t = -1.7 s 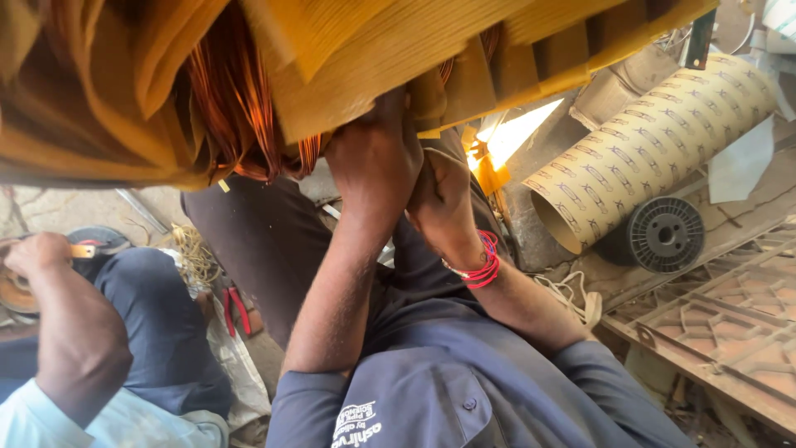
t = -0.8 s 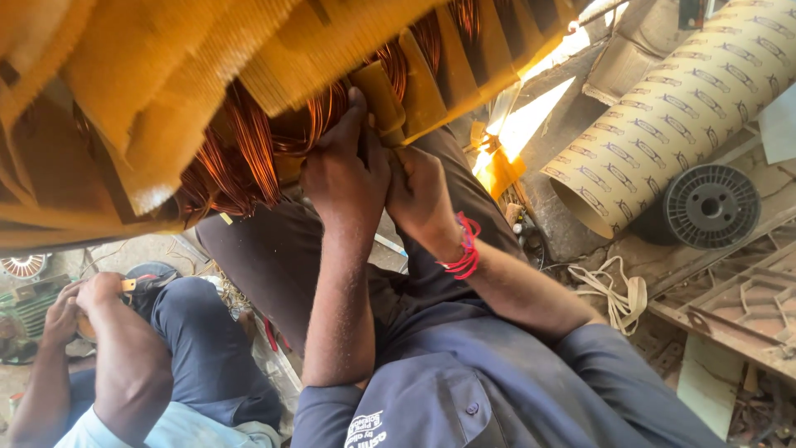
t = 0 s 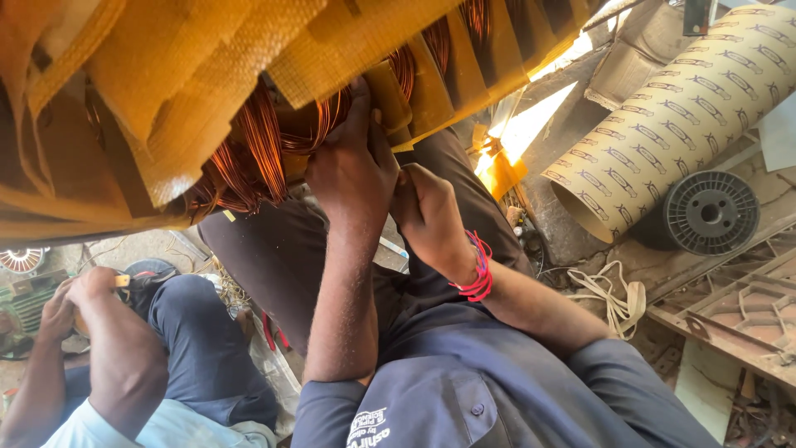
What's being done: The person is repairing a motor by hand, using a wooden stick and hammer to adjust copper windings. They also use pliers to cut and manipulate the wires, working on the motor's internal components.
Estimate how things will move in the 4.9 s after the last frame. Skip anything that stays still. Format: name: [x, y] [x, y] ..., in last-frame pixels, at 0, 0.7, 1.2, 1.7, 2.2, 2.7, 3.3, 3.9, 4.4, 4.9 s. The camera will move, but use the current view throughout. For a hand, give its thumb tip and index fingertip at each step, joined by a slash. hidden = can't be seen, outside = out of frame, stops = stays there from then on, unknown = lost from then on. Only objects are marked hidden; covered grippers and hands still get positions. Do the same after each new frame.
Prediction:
copper wire coil: [326, 122] [325, 122] [328, 125] [328, 130] [329, 135] [329, 139] [323, 138] [316, 136] [310, 130] [311, 143]
left hand: [373, 117]/[359, 83] [374, 116]/[362, 93] [375, 116]/[366, 99] [375, 128]/[370, 111] [380, 134]/[367, 128] [380, 135]/[366, 137] [384, 139]/[363, 138] [382, 122]/[362, 136] [387, 121]/[320, 96] [389, 121]/[346, 120]
right hand: [400, 178]/[400, 193] [400, 169]/[400, 188] [390, 161]/[379, 176] [393, 147]/[382, 164] [394, 153]/[383, 166] [398, 155]/[386, 163] [398, 152]/[383, 159] [396, 153]/[380, 152] [397, 156]/[384, 162] [397, 153]/[383, 162]

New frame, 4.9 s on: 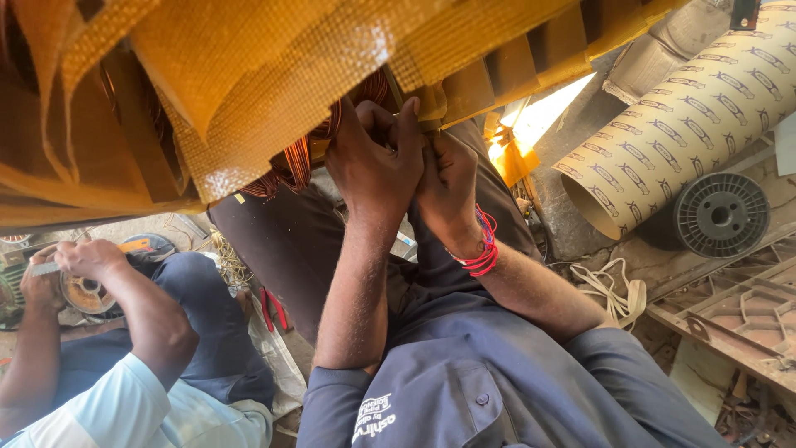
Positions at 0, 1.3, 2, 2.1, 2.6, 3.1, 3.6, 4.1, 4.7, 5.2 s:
thin wooden stick: [393, 87] [386, 57] hidden hidden hidden hidden hidden hidden hidden hidden
copper wire coil: [331, 122] [357, 93] [353, 113] [352, 113] [348, 117] [343, 121] [347, 112] stops
left hand: [414, 103]/[368, 98] [398, 103]/[385, 67] [401, 116]/[395, 71] [403, 120]/[397, 79] [400, 116]/[401, 94] [399, 122]/[390, 64] [404, 131]/[402, 115] [405, 131]/[401, 115] [404, 131]/[400, 111] [399, 126]/[397, 100]
right hand: [419, 137]/[403, 146] [421, 130]/[418, 134] [421, 128]/[414, 108] [419, 130]/[412, 111] [415, 138]/[415, 119] [405, 142]/[410, 118] stops

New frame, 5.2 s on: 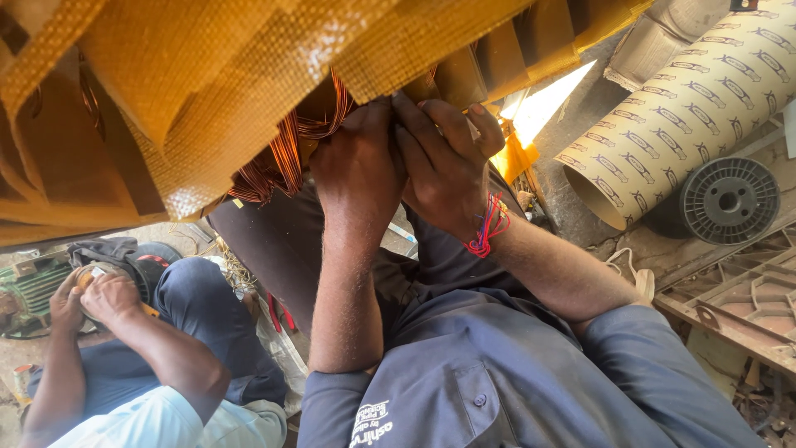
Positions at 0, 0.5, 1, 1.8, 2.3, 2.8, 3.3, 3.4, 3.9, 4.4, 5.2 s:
left hand: [391, 126]/[389, 99] [395, 126]/[387, 84] [394, 126]/[390, 99] [391, 130]/[389, 100] [384, 123]/[380, 105] [354, 122]/[341, 103] [375, 152]/[306, 82] [374, 151]/[281, 89] [367, 156]/[257, 101] [370, 159]/[307, 100] [366, 161]/[336, 107]

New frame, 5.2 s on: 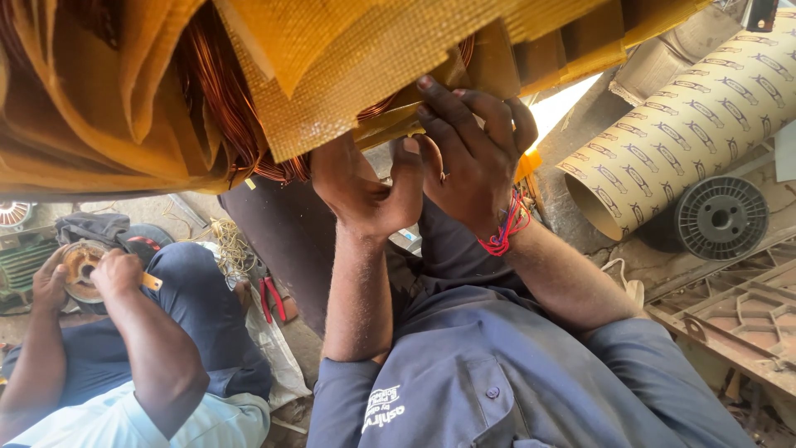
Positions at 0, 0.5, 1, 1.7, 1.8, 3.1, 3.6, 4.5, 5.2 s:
left hand: [394, 148]/[372, 91] [393, 153]/[380, 96] [397, 153]/[380, 90] [399, 152]/[383, 90] [400, 152]/[379, 85] [405, 157]/[315, 62] [408, 160]/[318, 64] [401, 145]/[318, 49] [410, 141]/[328, 41]
right hand: [423, 129]/[426, 112] [421, 129]/[426, 110] [420, 128]/[426, 107] [417, 130]/[428, 109] [417, 130]/[428, 109] [418, 136]/[428, 113] [421, 134]/[429, 110] [405, 89]/[433, 89] [411, 82]/[445, 90]

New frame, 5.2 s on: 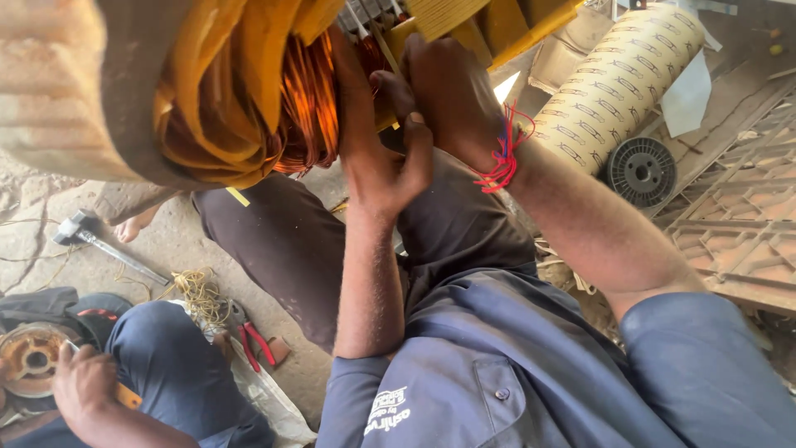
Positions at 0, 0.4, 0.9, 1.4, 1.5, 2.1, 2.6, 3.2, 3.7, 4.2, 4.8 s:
left hand: [404, 122]/[324, 36] [412, 113]/[361, 45] [418, 113]/[395, 69] [403, 71]/[393, 55] [399, 69]/[393, 55] [390, 65]/[383, 46] [397, 69]/[393, 65] [399, 83]/[388, 86] [407, 90]/[398, 95] [406, 98]/[398, 103] [389, 83]/[371, 94]
right hand: [387, 77]/[417, 82] [396, 62]/[424, 73] [382, 49]/[370, 31] [398, 23]/[405, 34] [398, 22]/[404, 32] [382, 5]/[396, 9] [381, 40]/[362, 28] [349, 26]/[371, 22] [371, 47]/[392, 44] unknown

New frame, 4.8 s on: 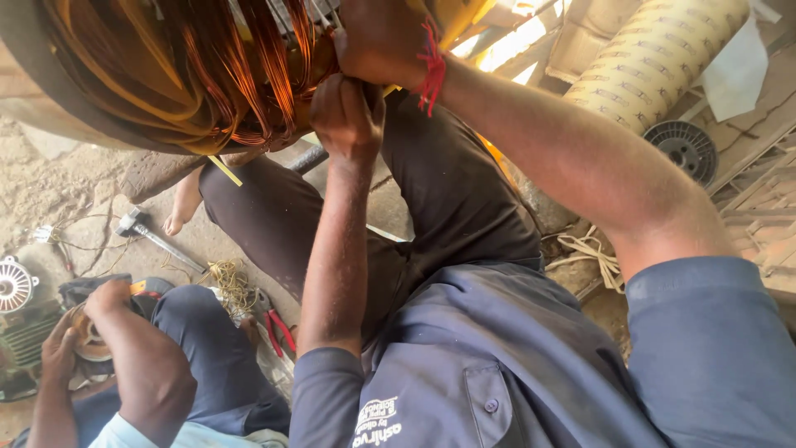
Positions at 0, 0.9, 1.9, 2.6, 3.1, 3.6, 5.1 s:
left hand: [369, 68]/[353, 79] [382, 84]/[369, 93] [293, 130]/[288, 139] [279, 158]/[271, 169] [300, 168]/[288, 170] [342, 136]/[346, 125] [437, 48]/[425, 36]
right hand: [333, 34]/[344, 21] [337, 45]/[361, 42] [507, 184]/[512, 192] [477, 231]/[498, 228] [479, 225]/[484, 216] [434, 132]/[436, 114] outside

